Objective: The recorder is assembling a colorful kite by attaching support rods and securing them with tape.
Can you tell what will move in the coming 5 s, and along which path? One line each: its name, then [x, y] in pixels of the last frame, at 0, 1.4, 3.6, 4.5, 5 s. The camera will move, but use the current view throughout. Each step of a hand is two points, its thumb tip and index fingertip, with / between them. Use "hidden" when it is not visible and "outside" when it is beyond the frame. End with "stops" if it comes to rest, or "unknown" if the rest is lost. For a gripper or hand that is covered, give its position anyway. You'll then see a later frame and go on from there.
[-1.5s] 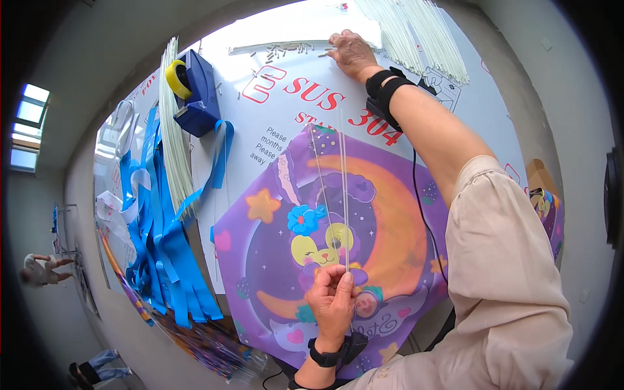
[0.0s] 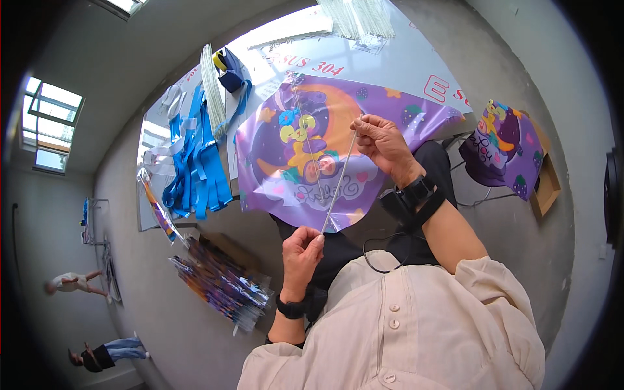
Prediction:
thin white support rod: [339, 180] [333, 179] [301, 240] stops
thin white support rod: [341, 180] [334, 180] [301, 244] stops
left hand: [320, 234]/[320, 237] [334, 177]/[334, 185] [336, 190]/[329, 196] stops
right hand: [358, 122]/[357, 123] [344, 170]/[343, 176] [359, 169]/[348, 171] [358, 172]/[353, 170] [359, 172]/[354, 169]

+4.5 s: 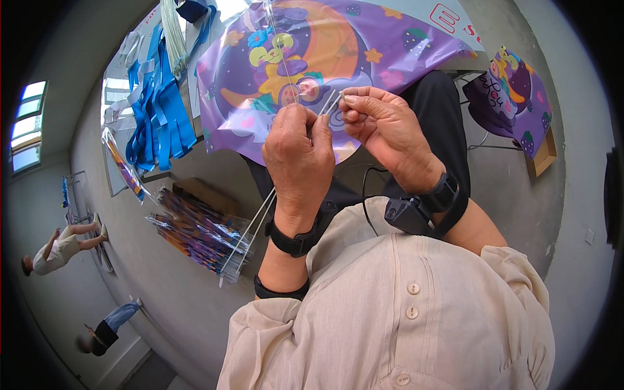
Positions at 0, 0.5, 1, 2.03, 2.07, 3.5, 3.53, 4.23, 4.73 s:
thin white support rod: [274, 192] [276, 191] [274, 188] [296, 163] [296, 162] [322, 10] [322, 9] [310, 21] [310, 21]
thin white support rod: [276, 196] [277, 194] [276, 192] [294, 174] [294, 173] [273, 50] [273, 51] [284, 105] [277, 126]
small white plastic connector: [341, 94] [342, 94] [342, 94] [359, 86] [359, 85] [323, 7] [323, 5] [321, 14] [321, 14]
small white plastic connector: hidden hidden hidden hidden hidden [364, 34] [365, 35] [361, 44] [356, 53]
left hand: [322, 118]/[313, 127] [325, 118]/[315, 127] [324, 115]/[314, 125] [352, 94]/[343, 97] [352, 92]/[343, 96] [327, 20]/[323, 22] [329, 23]/[324, 24] [348, 61]/[353, 51] [332, 59]/[328, 48]
right hand: [353, 95]/[346, 93] [353, 96]/[347, 92] [352, 96]/[344, 91] [360, 93]/[360, 93] [362, 88]/[362, 88] [370, 32]/[361, 26] [371, 32]/[361, 26] [359, 53]/[351, 53] [368, 54]/[355, 50]

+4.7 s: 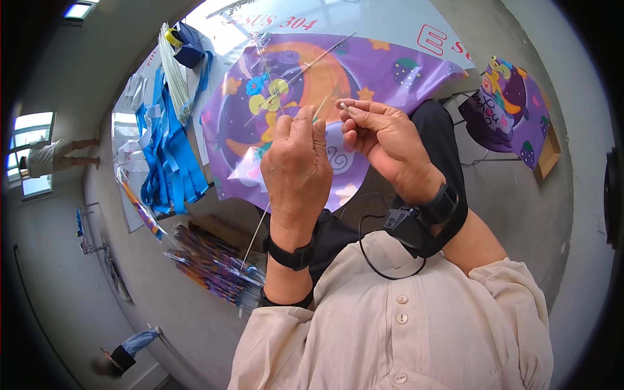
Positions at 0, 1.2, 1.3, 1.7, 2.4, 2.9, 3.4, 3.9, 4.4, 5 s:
thin white support rod: [276, 191] [287, 192] [289, 192] [283, 191] [280, 190] [279, 191] [273, 192] [279, 194] [278, 192] [319, 153]
small white plastic connector: [343, 106] [338, 119] [338, 119] [348, 111] [343, 112] [348, 111] [347, 114] [348, 115] [352, 118] [393, 87]
left hand: [319, 121]/[315, 109] [332, 124]/[330, 124] [333, 124]/[331, 124] [324, 127]/[323, 130] [330, 135]/[330, 133] [332, 133]/[331, 132] [332, 136]/[333, 130] [330, 138]/[333, 132] [335, 138]/[338, 135] [309, 166]/[306, 160]
right hand: [354, 107]/[342, 103] [346, 116]/[342, 114] [347, 116]/[342, 113] [345, 115]/[345, 107] [345, 117]/[344, 112] [347, 118]/[348, 113] [352, 118]/[350, 116] [355, 117]/[349, 114] [357, 118]/[354, 117] [400, 85]/[395, 89]

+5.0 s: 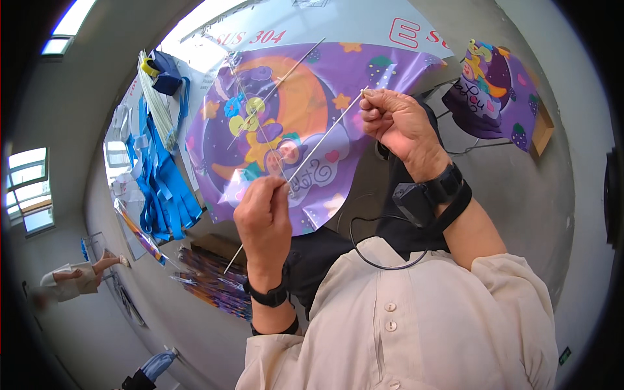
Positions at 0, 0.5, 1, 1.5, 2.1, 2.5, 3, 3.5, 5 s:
thin white support rod: [294, 174] [317, 117] [324, 133] [324, 137] [321, 137] [314, 143] [278, 180] [275, 186] [363, 65]
small white plastic connector: [364, 93] [368, 83] [381, 68] [382, 68] [383, 69] [376, 77] [354, 103] [352, 106] [371, 63]
left hand: [287, 188]/[282, 182] [299, 139]/[299, 133] [307, 156]/[307, 150] [306, 162]/[306, 156] [294, 171]/[297, 160] [301, 163]/[308, 143] [328, 139]/[334, 119] [325, 141]/[329, 124] [355, 64]/[354, 62]
right hand: [370, 90]/[366, 95] [373, 83]/[370, 85] [384, 68]/[380, 71] [387, 68]/[383, 70] [386, 68]/[386, 70] [380, 76]/[379, 79] [363, 101]/[358, 102] [359, 104]/[353, 106] [373, 63]/[373, 66]

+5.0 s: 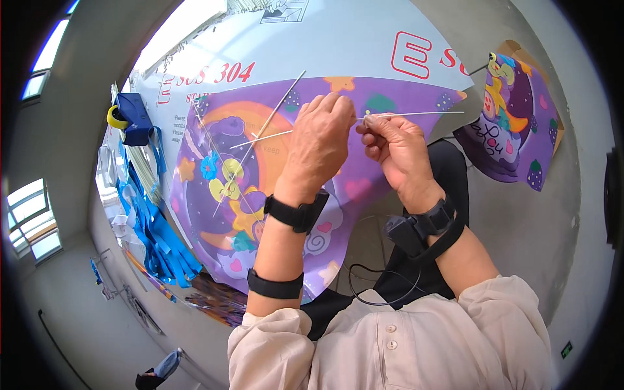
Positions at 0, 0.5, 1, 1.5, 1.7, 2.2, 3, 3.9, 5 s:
thin white support rod: [252, 145] [266, 124] [212, 133] stops
thin white support rod: [357, 119] [366, 87] [356, 90] [352, 89] stops
small white plastic connector: [368, 115] [390, 94] [368, 93] [355, 89] [356, 86] [350, 87] [348, 89] [342, 89] [347, 88]
left hand: [346, 117]/[344, 117] [264, 125]/[259, 125] [291, 102]/[293, 92] [287, 94]/[291, 93] [288, 91]/[290, 89] [280, 94]/[285, 94] [289, 88]/[290, 87] [295, 87]/[296, 87] [300, 85]/[302, 85]
right hand: [371, 116]/[370, 119] [394, 90]/[393, 94] [373, 89]/[373, 92] [358, 87]/[355, 92] [357, 85]/[353, 89] [374, 84]/[370, 83] [354, 82]/[353, 85] [349, 84]/[350, 85] [356, 83]/[356, 84]

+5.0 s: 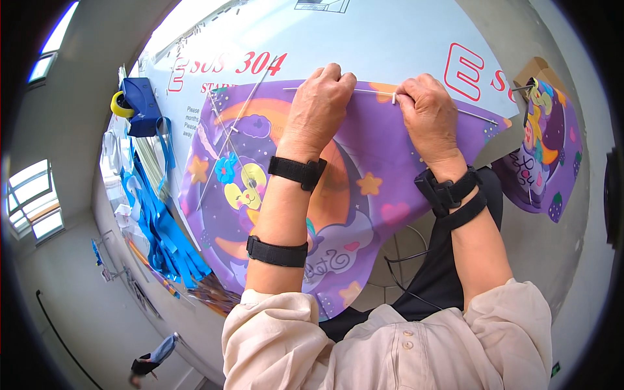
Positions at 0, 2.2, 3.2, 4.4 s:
left hand: [340, 87]/[343, 87] [347, 86]/[346, 84] [128, 124]/[127, 126] [388, 90]/[377, 87]
right hand: [405, 94]/[404, 94] [353, 138]/[375, 91] [366, 137]/[378, 92] [350, 139]/[375, 91]

